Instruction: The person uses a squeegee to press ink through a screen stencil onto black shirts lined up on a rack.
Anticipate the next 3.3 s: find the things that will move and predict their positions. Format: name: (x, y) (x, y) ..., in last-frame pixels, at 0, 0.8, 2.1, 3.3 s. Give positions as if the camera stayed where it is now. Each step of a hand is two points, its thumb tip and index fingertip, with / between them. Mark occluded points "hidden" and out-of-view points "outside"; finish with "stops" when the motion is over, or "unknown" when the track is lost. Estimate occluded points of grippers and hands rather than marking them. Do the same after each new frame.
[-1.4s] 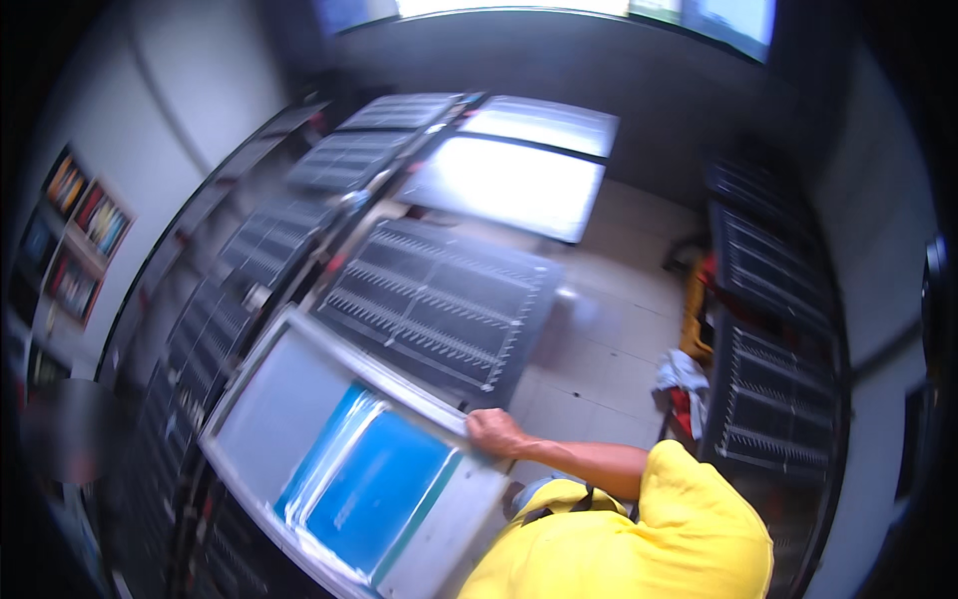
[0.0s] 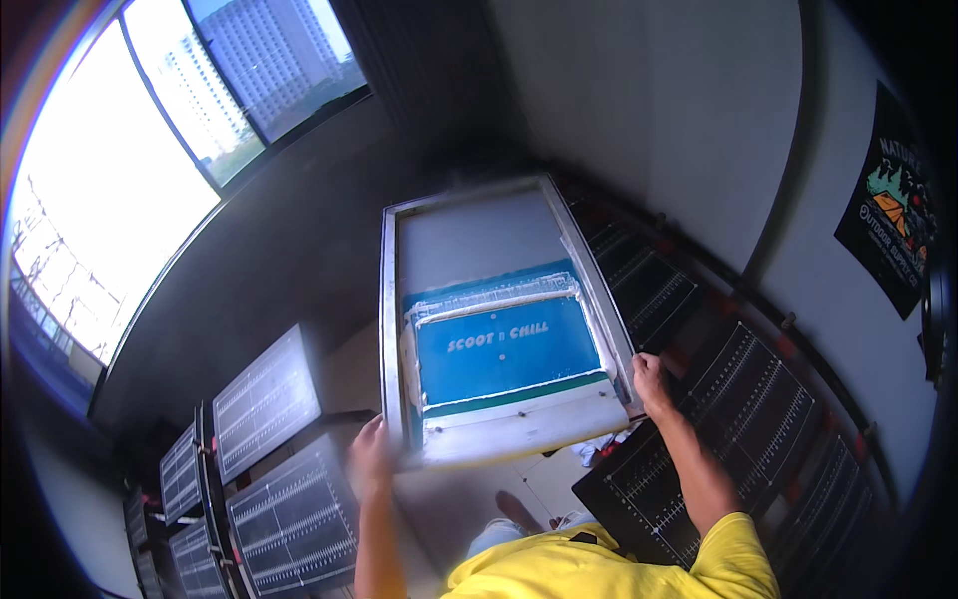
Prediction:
screen printing frame with blue stencil: (501, 322) (510, 292) stops
gray-purple curtain: (434, 75) (434, 75) (434, 75) (275, 111)
left hand: (382, 424)/(383, 418) (455, 370)/(447, 365) (321, 128)/(315, 136) (161, 261)/(158, 267)
right hand: (633, 357)/(633, 362) (624, 290)/(624, 298) (653, 378)/(657, 375) (607, 417)/(613, 419)

